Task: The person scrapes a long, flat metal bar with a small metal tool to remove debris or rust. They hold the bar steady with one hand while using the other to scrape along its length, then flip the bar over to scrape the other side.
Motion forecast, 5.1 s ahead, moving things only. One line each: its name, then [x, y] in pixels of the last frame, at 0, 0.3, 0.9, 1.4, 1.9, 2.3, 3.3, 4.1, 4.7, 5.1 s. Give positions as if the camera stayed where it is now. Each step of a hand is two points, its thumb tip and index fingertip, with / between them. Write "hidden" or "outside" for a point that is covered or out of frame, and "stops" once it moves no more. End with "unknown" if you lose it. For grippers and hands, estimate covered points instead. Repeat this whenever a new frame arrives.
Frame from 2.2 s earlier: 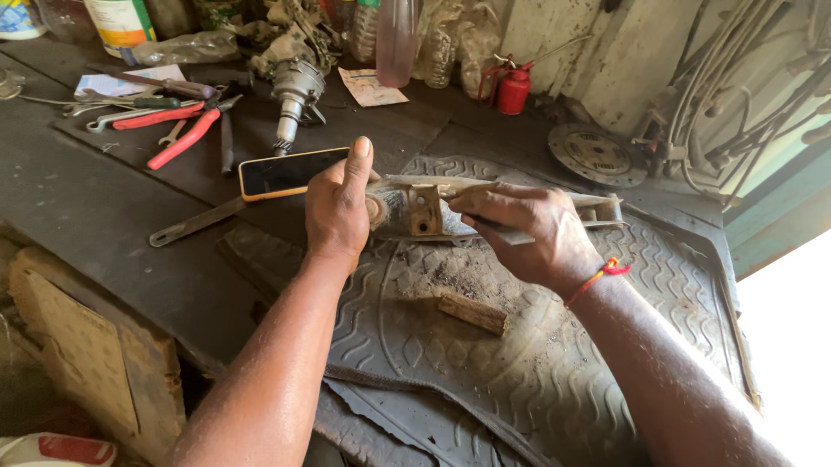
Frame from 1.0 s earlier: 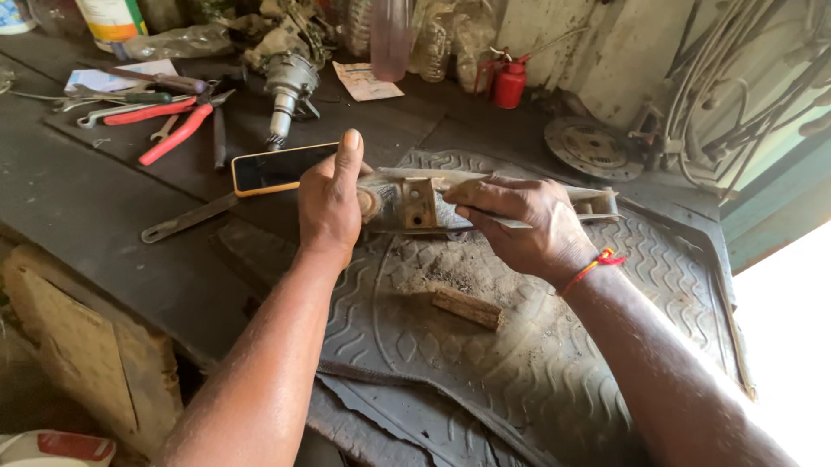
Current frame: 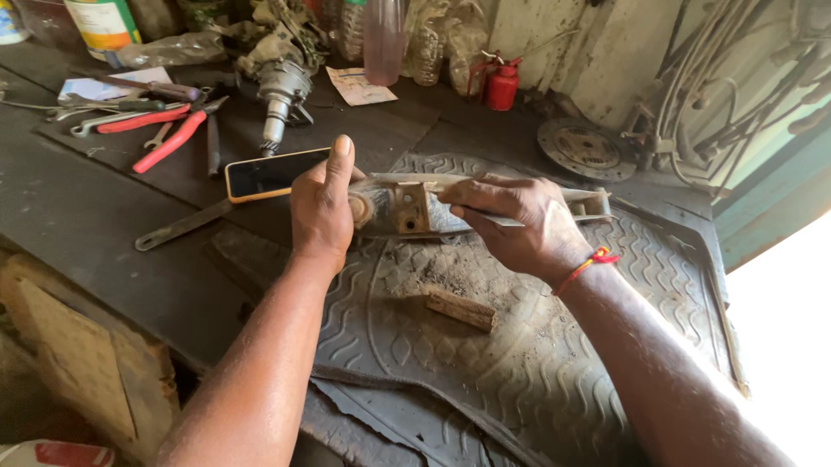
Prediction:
small flat metal scraper blade: [487, 215] [488, 210] [514, 172] [505, 218] [486, 244] [465, 235] [453, 224] [456, 218] [461, 231] [458, 216]
right hand: [457, 212]/[451, 198] [457, 208]/[453, 195] [495, 173]/[490, 163] [513, 236]/[492, 211] [501, 266]/[481, 224] [470, 246]/[457, 227] [465, 233]/[462, 227] [470, 234]/[468, 231] [469, 238]/[463, 224] [474, 238]/[457, 220]

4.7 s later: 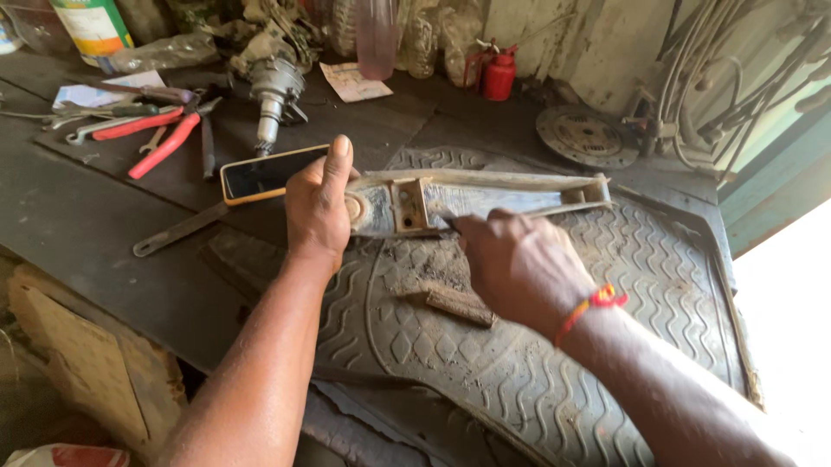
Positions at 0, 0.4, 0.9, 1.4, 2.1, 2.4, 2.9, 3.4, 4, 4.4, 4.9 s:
small flat metal scraper blade: [461, 228] [458, 213] [455, 224] [448, 221] [453, 209] [460, 216] [461, 215] [460, 212] [458, 219] [455, 232] [446, 224]
right hand: [469, 235]/[464, 222] [475, 235]/[457, 217] [464, 236]/[448, 219] [467, 234]/[442, 212] [467, 229]/[457, 216] [470, 228]/[462, 217] [474, 228]/[467, 219] [475, 226]/[470, 227] [473, 230]/[474, 234] [462, 236]/[457, 230] [463, 227]/[450, 226]

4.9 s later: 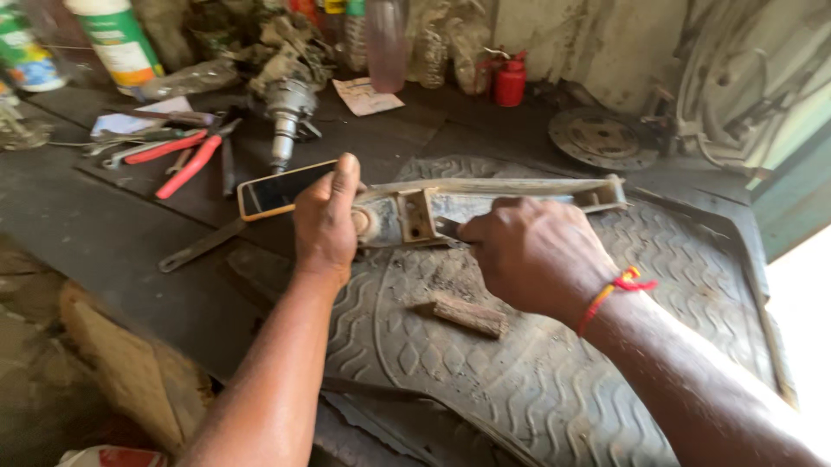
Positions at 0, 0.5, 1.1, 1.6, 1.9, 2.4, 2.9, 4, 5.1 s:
small flat metal scraper blade: [460, 232] [460, 213] [521, 206] [484, 214] [482, 213] [478, 217] [477, 221] [470, 227] [483, 228]
right hand: [477, 235]/[465, 234] [477, 228]/[465, 218] [526, 218]/[515, 209] [491, 226]/[489, 225] [496, 227]/[497, 230] [486, 233]/[480, 225] [482, 232]/[475, 223] [483, 233]/[480, 227] [488, 231]/[487, 226]

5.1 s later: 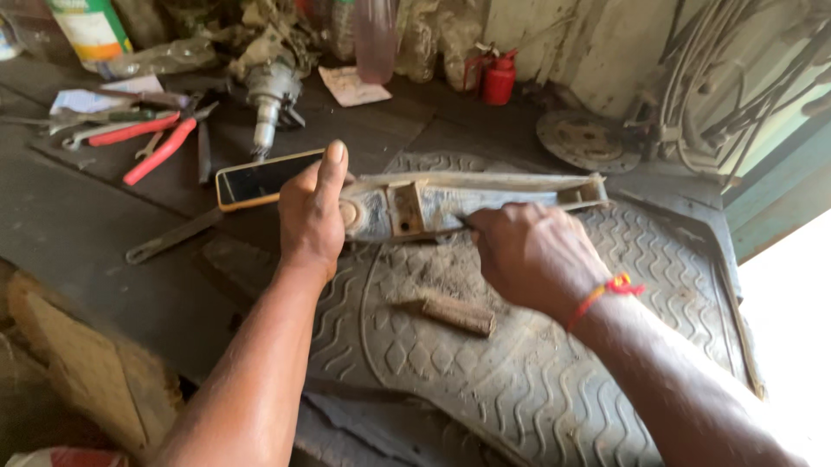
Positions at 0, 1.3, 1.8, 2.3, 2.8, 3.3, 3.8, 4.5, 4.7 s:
small flat metal scraper blade: [471, 223] [474, 220] [480, 219] [484, 215] [490, 212] [492, 209] [486, 205] [477, 206] [477, 218]
right hand: [478, 227]/[475, 222] [485, 224]/[483, 222] [493, 224]/[491, 222] [491, 219]/[488, 213] [498, 217]/[498, 218] [504, 215]/[506, 221] [494, 213]/[495, 213] [487, 222]/[478, 216] [483, 218]/[482, 215]

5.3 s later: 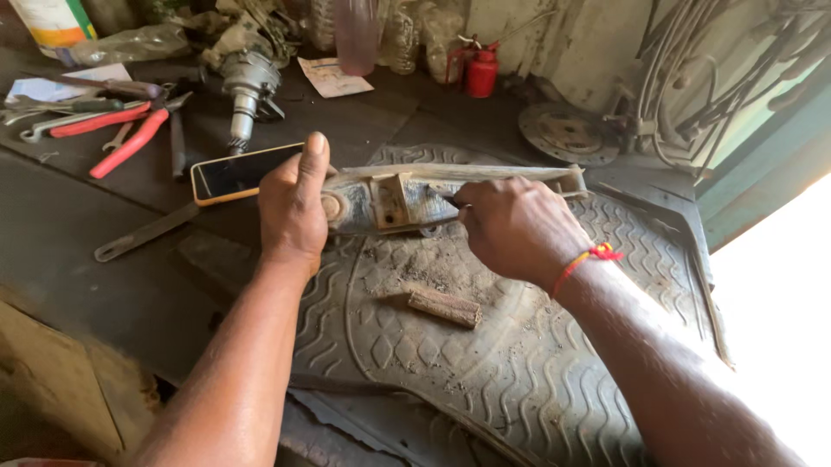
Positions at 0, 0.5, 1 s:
small flat metal scraper blade: [461, 204] [452, 204] [436, 204]
right hand: [471, 215]/[474, 214] [463, 225]/[459, 220] [447, 227]/[437, 214]

